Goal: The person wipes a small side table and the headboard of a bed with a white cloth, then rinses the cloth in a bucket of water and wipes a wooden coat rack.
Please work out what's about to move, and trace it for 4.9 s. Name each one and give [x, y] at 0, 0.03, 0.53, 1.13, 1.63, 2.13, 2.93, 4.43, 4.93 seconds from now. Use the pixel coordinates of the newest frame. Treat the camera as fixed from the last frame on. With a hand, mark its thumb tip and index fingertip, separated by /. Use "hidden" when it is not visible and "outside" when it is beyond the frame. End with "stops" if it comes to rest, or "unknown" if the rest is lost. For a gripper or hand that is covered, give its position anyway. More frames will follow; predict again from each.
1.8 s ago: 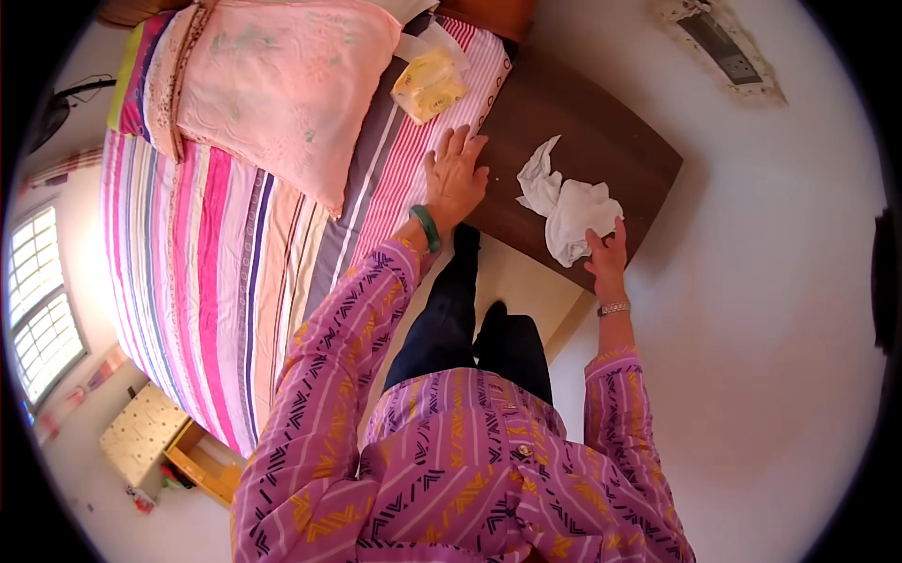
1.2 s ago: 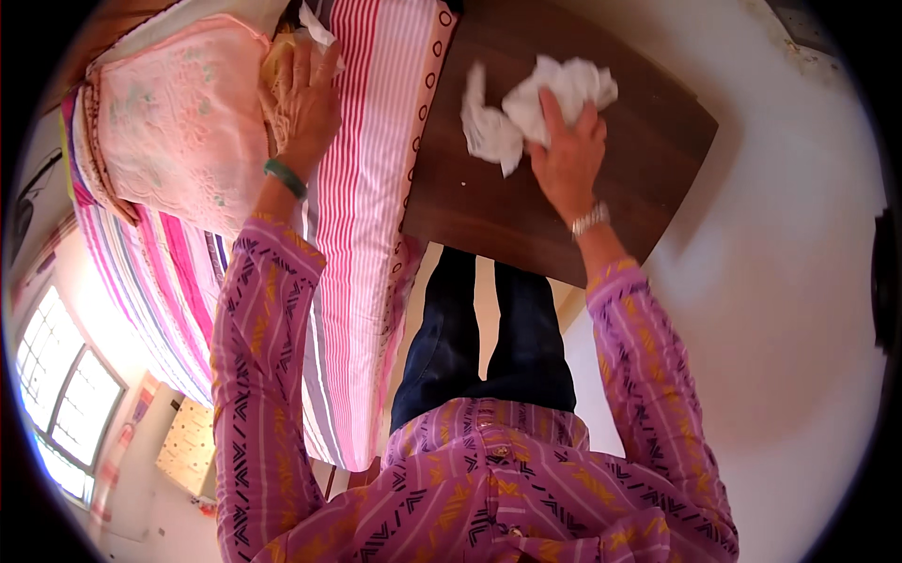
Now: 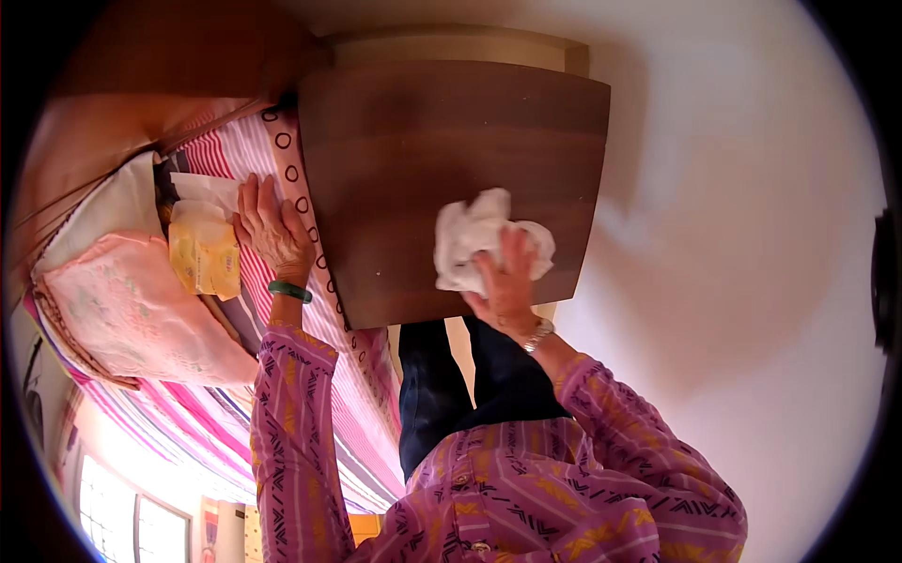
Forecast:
white cloth: [486, 242] [469, 234] [557, 163] [523, 194] [554, 102] [421, 95] [582, 94] [567, 198] [604, 154]
dark brown wooden side table: [451, 183] [451, 183] [451, 183] [451, 183] [451, 183] [451, 183] [451, 183] [455, 185] [489, 143]
left hand: [287, 198]/[271, 174] [287, 198]/[271, 174] [281, 200]/[264, 177] [404, 110]/[375, 87] [396, 128]/[365, 105] [378, 137]/[362, 110] [377, 131]/[359, 109] [322, 218]/[293, 231] [369, 160]/[336, 175]
right hand: [482, 275]/[487, 242] [457, 287]/[457, 251] [524, 194]/[548, 165] [501, 239]/[513, 204] [548, 133]/[547, 101] [423, 156]/[410, 112] [582, 103]/[598, 88] [571, 204]/[576, 184] [609, 157]/[613, 142]

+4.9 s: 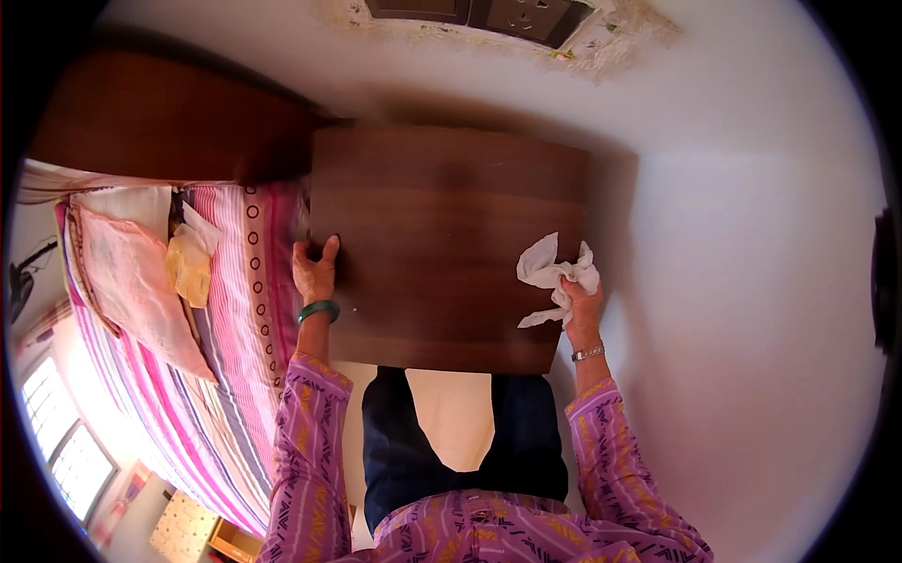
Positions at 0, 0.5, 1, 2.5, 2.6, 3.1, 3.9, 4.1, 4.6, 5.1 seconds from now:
white cloth: [560, 274] [573, 235] [388, 167] [359, 257] [377, 282] [510, 342] [478, 327] [364, 294] [396, 289] [422, 285]
dark brown wooden side table: [444, 246] [454, 226] [444, 266] stops
left hand: [334, 238]/[311, 243] [343, 228]/[327, 220] [331, 299]/[350, 311] [315, 281]/[338, 292] [309, 279]/[328, 290] [332, 286]/[314, 266] [432, 304]/[445, 265] [433, 316]/[447, 275] [433, 319]/[447, 283] [426, 316]/[441, 283]
right hand: [562, 278]/[574, 262] [532, 246]/[578, 215] [379, 204]/[368, 174] [333, 281]/[327, 250] [370, 312]/[359, 282] [492, 336]/[523, 329] [506, 334]/[508, 317] [343, 296]/[350, 283] [488, 307]/[486, 297] [433, 276]/[431, 274]

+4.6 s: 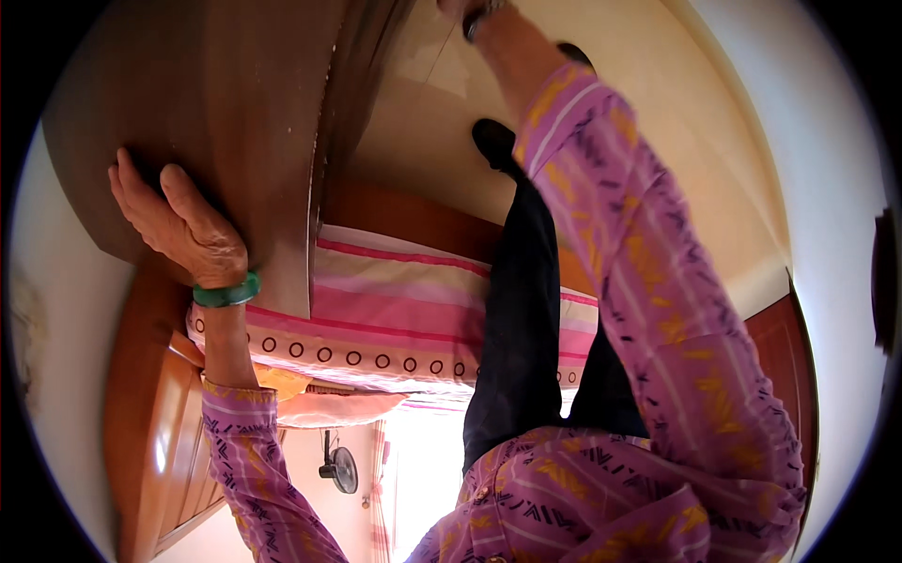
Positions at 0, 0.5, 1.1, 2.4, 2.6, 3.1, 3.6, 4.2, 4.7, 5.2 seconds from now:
white cloth: [385, 95] [414, 46] hidden hidden hidden outside outside [468, 141] [442, 273] [340, 213]
left hand: [166, 171]/[122, 155] [163, 187]/[121, 169] [192, 187]/[142, 172] [219, 195]/[169, 175] [216, 204]/[163, 185] [221, 227]/[163, 204] [213, 216]/[160, 196] [278, 163]/[221, 155] [428, 266]/[419, 250] [338, 231]/[330, 205]
right hand: outside [401, 29]/[395, 32] outside outside outside outside outside [439, 60]/[415, 79] [448, 282]/[409, 272] [271, 197]/[256, 209]

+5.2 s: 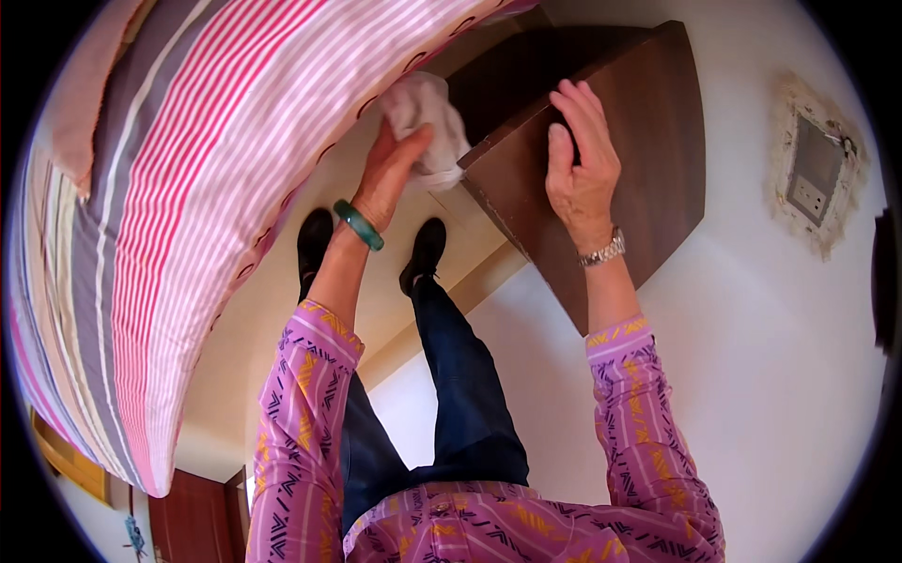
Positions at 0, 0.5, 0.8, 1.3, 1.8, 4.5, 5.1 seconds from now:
white cloth: [426, 127] [470, 101] [589, 41] [526, 64] [461, 101] [636, 239] [615, 187]
left hand: [424, 127]/[416, 105] [490, 96]/[473, 91] [596, 39]/[585, 34] [537, 57]/[528, 58] [507, 85]/[498, 82] [445, 239]/[422, 227] [453, 210]/[445, 211]
right hand: [563, 124]/[562, 98] [611, 134]/[613, 99] [609, 137]/[611, 101] [604, 144]/[608, 107] [601, 152]/[604, 111] [591, 232]/[614, 209] [569, 192]/[590, 156]

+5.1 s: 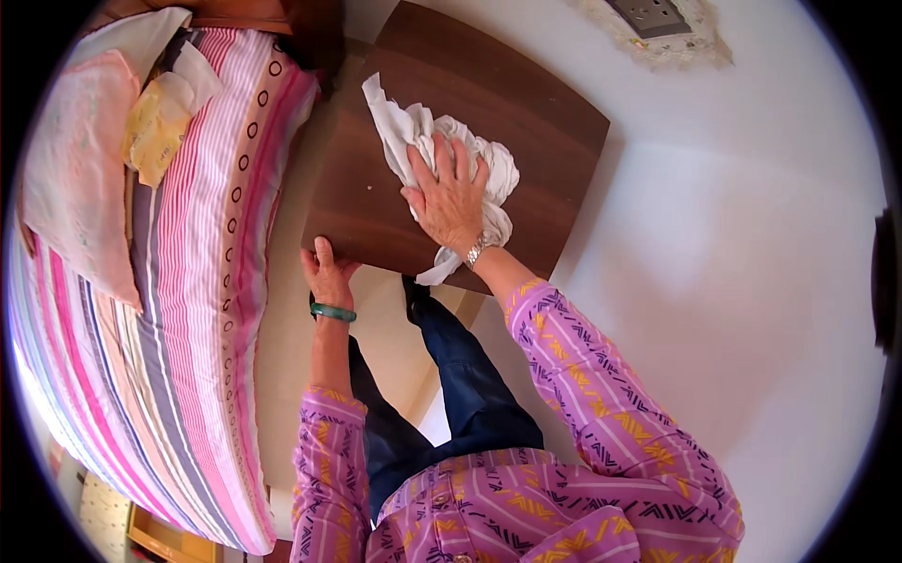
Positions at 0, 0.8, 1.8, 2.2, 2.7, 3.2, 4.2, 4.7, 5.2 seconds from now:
white cloth: [451, 166] [505, 211] [507, 216] [345, 233] [409, 314] [377, 346] [370, 387] [349, 429] [242, 435]
dark brown wooden side table: [451, 155] [439, 183] [470, 136] stops
left hand: [319, 236]/[323, 237] [376, 256]/[396, 257] [407, 269]/[420, 275] [349, 345]/[357, 345] [337, 363]/[385, 339] [241, 394]/[274, 348] [287, 384]/[344, 337] [335, 454]/[291, 365] [199, 421]/[218, 371]
right hand: [408, 187]/[412, 149] [478, 229]/[498, 193] [506, 206]/[535, 190] [352, 232]/[326, 214] [413, 280]/[372, 276] [394, 275]/[353, 270] [416, 391]/[399, 288] [328, 439]/[315, 365] [228, 470]/[188, 386]

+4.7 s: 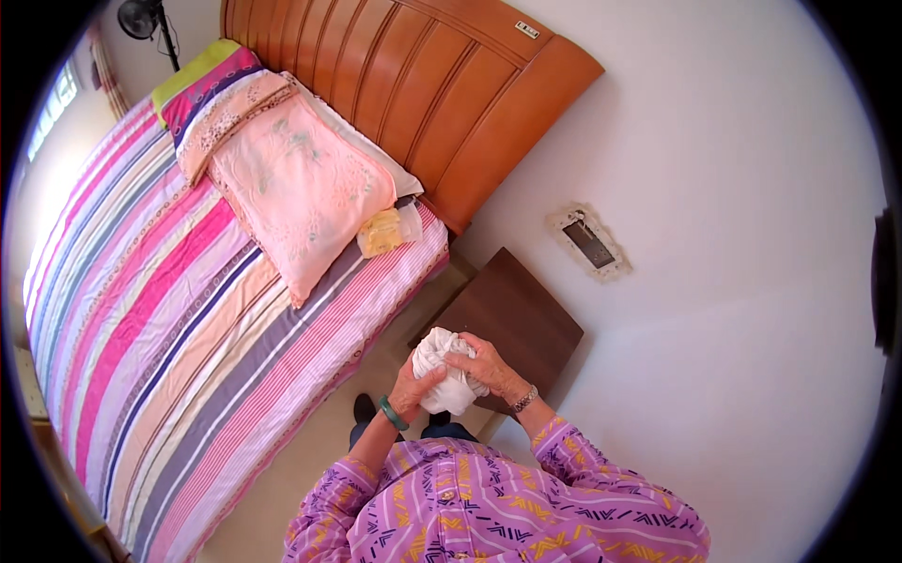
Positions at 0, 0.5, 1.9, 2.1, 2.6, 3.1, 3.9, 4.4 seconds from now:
white cloth: [447, 370] [406, 344] outside outside outside outside [344, 97] [377, 117]
left hand: [443, 367]/[435, 339] [392, 328]/[404, 324] [304, 248]/[284, 248] [279, 263]/[261, 275] [264, 273]/[267, 284] [263, 284]/[257, 294] [299, 251]/[259, 250] [286, 250]/[253, 251]
right hand: [446, 358]/[445, 342] [395, 347]/[407, 311] [392, 4]/outside outside outside outside [345, 109]/[339, 105] [379, 133]/[368, 129]

